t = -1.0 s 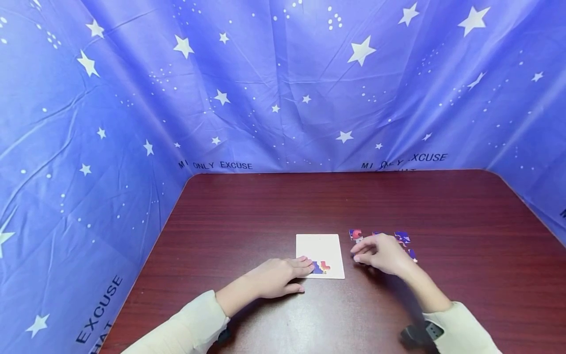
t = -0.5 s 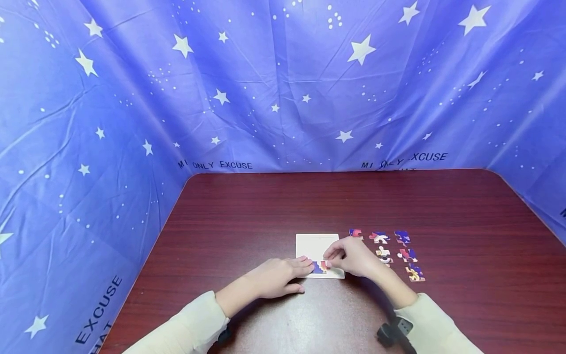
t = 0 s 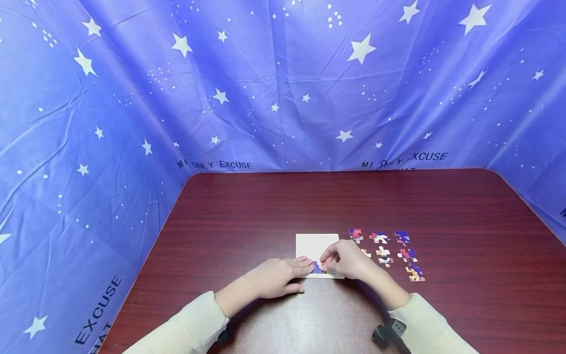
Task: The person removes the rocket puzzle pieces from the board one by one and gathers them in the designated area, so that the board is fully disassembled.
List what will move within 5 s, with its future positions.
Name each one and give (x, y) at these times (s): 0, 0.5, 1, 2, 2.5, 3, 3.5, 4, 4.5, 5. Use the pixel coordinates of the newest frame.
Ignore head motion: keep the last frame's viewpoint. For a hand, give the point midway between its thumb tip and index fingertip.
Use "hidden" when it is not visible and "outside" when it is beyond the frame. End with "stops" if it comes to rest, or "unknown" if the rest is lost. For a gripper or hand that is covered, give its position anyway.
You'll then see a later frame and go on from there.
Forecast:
purple and orange puzzle piece: (319, 267) (319, 266) (320, 267) (327, 263) (341, 265) (361, 268) (377, 272) (391, 276) stops
right hand: (327, 266) (327, 269) (328, 267) (334, 259) (349, 262) (368, 265) (385, 270) (398, 272) stops

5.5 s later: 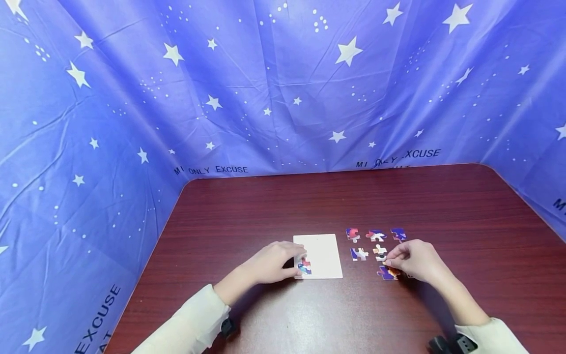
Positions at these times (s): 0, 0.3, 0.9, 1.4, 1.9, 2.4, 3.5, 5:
blue and red puzzle piece: (304, 266) (304, 266) (304, 266) (304, 266) (304, 266) (304, 267) (303, 268) (357, 270)
right hand: (392, 265) (375, 261) (338, 257) (318, 262) (314, 265) (312, 265) (309, 262) (363, 265)

